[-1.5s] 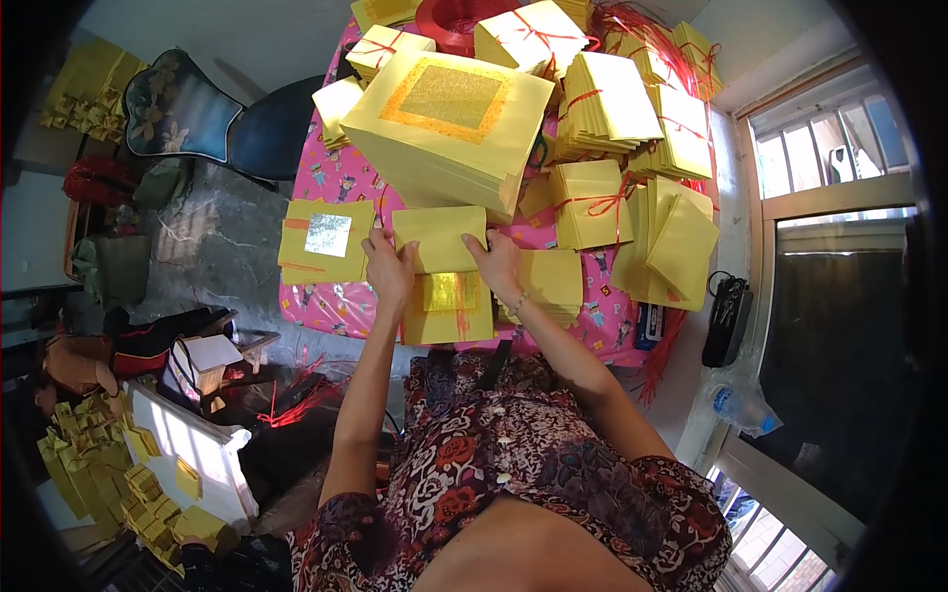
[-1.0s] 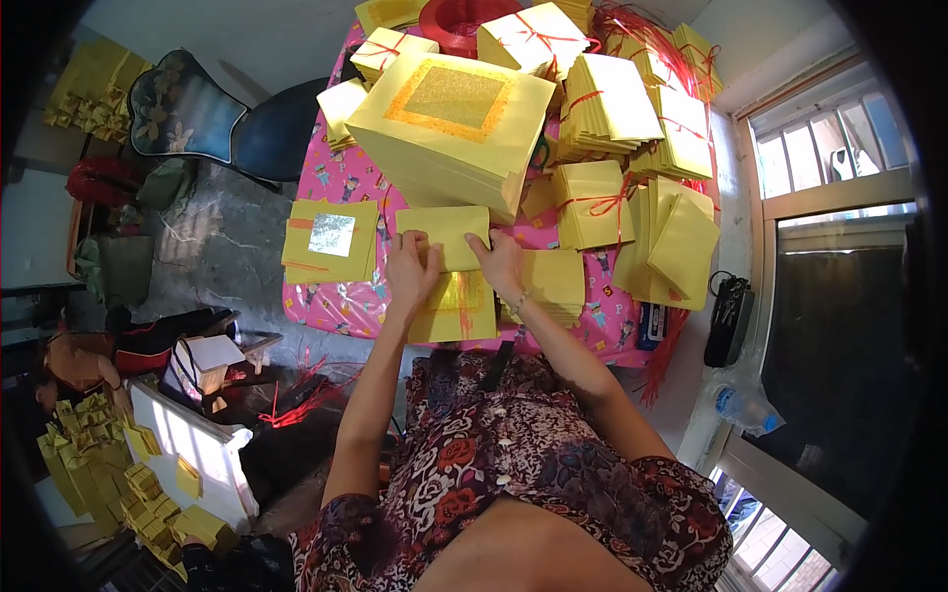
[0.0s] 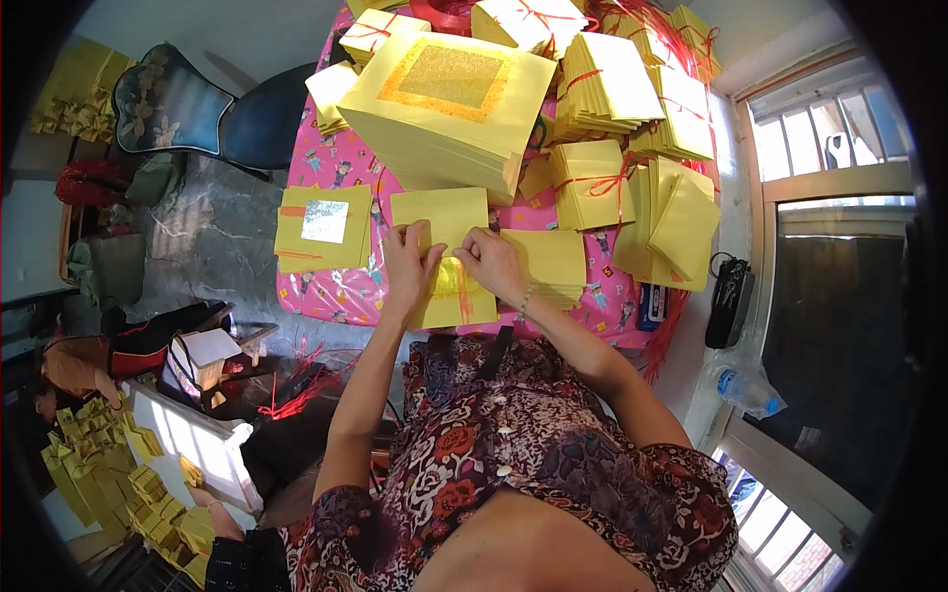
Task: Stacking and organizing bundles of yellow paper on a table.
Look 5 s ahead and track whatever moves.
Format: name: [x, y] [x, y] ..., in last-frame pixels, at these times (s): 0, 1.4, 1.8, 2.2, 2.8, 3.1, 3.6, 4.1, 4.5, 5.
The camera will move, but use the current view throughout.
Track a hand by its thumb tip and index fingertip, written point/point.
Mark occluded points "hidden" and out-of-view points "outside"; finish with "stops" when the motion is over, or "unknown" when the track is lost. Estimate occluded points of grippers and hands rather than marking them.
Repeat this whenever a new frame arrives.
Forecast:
folded yellow paper sheet: [440, 219] [439, 214] [435, 210] [492, 233] [539, 257] [533, 255] [536, 250] [545, 254] stops
left hand: [442, 246]/[422, 222] [413, 246]/[410, 222] [397, 230]/[376, 212] [447, 251]/[428, 216] [504, 266]/[514, 231] [516, 281]/[518, 268] [521, 281]/[526, 256] [444, 321]/[444, 282] [440, 320]/[438, 303] [443, 308]/[437, 304]
right hand: [460, 254]/[473, 249] [444, 248]/[466, 231] [440, 252]/[448, 235] [535, 248]/[547, 231] [569, 272]/[578, 257] [565, 273]/[575, 258] [575, 258]/[588, 250] [484, 312]/[485, 292] [475, 312]/[481, 302] [474, 304]/[480, 301]

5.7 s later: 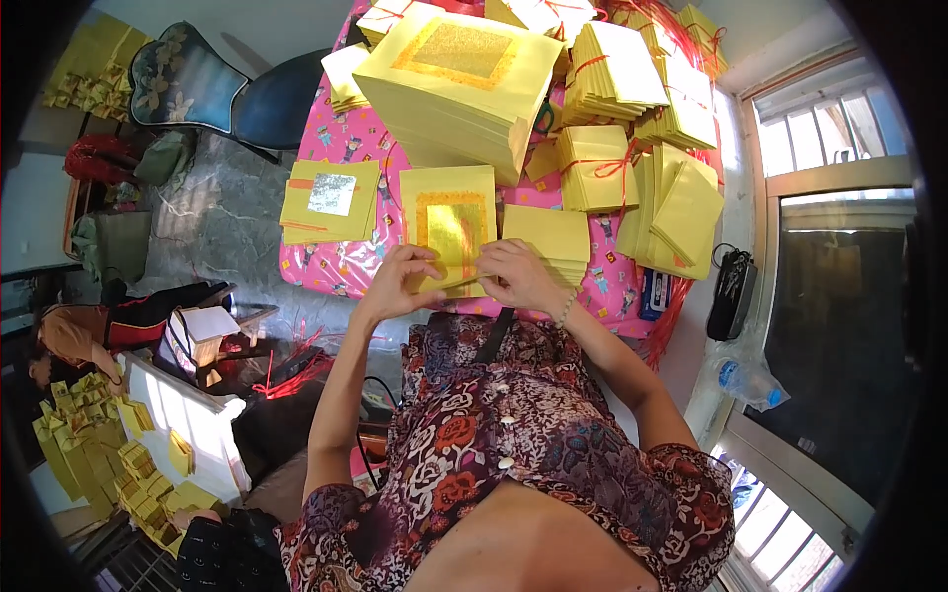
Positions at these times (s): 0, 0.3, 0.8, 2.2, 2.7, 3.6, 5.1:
yellow paper sheet with gold foil: [449, 232] [449, 238] [451, 220] [449, 220] [447, 216] [445, 215] [536, 222]
left hand: [439, 294]/[436, 275] [416, 286]/[418, 263] [421, 228]/[410, 222] [421, 225]/[418, 206] [446, 245]/[432, 229] [432, 249]/[419, 228] [512, 254]/[535, 239]
right hand: [483, 281]/[483, 271] [485, 281]/[487, 271] [485, 228]/[495, 234] [484, 226]/[501, 240] [484, 221]/[499, 231] [458, 252]/[472, 245] [571, 242]/[581, 226]

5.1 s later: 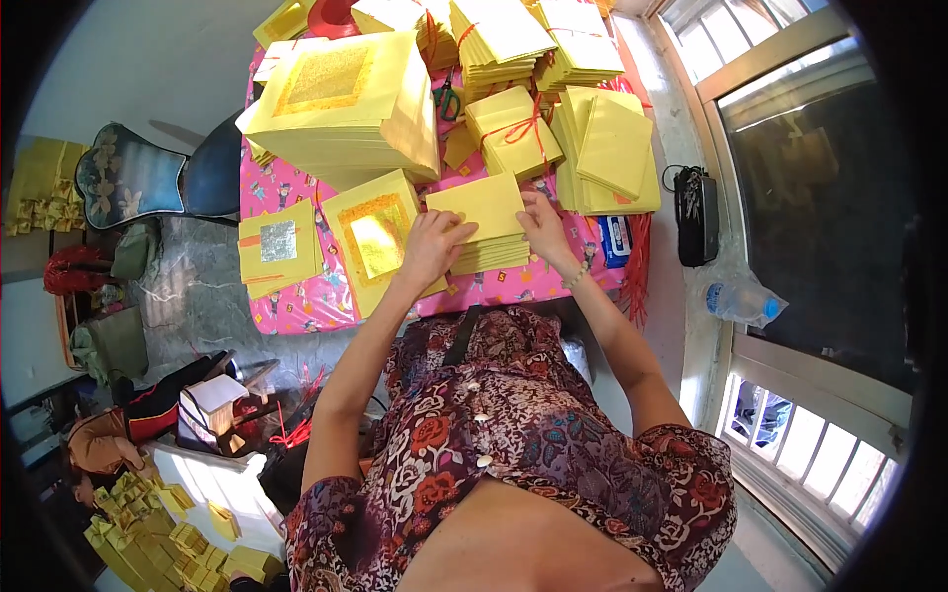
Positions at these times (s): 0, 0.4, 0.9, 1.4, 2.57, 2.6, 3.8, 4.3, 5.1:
left hand: [457, 246]/[473, 225] [465, 261]/[476, 240] [485, 260]/[478, 224] [490, 259]/[478, 228] [479, 238]/[466, 219] [480, 240]/[468, 218] [476, 241]/[475, 205] [475, 246]/[476, 207] [476, 258]/[478, 212]
right hand: [515, 216]/[521, 197] [516, 227]/[524, 211] [529, 226]/[530, 217] [533, 252]/[532, 246] [518, 235]/[509, 231] [518, 234]/[509, 231] [527, 242]/[512, 240] [527, 245]/[513, 238] [523, 235]/[528, 229]

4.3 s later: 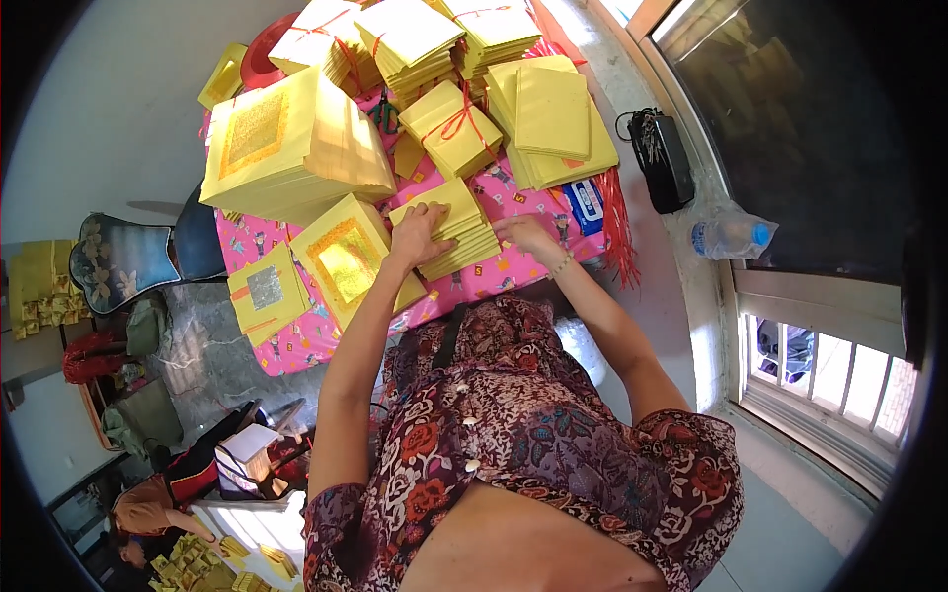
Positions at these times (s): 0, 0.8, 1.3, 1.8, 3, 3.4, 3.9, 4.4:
stack of folded yellow papers: [449, 229] [449, 229] [440, 228] [447, 231] [468, 247] [459, 254] [477, 239] [471, 247]
yellow paper sheet with gold foil: [347, 260] [347, 260] [347, 260] [336, 253] [310, 252] stops
left hand: [452, 246]/[444, 207] [455, 257]/[446, 212] [437, 222]/[436, 210] [354, 296]/[348, 270] [465, 261]/[446, 267] [463, 262]/[445, 267] [490, 273]/[447, 240] [490, 283]/[436, 233]
right hand: [506, 231]/[490, 228] [496, 223]/[500, 216] [469, 257]/[467, 232] [474, 220]/[491, 200] [485, 249]/[492, 231] [468, 253]/[469, 236] [491, 260]/[490, 224] [491, 289]/[495, 218]

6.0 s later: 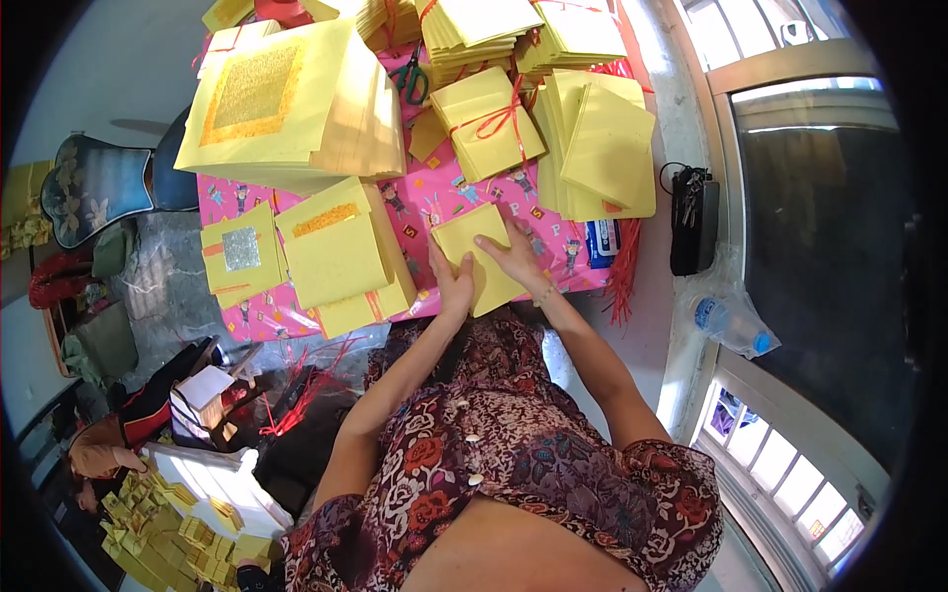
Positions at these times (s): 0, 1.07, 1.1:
left hand: [470, 255]/[425, 232] [498, 151]/[484, 117] [497, 146]/[484, 117]
right hand: [476, 242]/[496, 222] [583, 163]/[592, 145] [566, 164]/[573, 147]

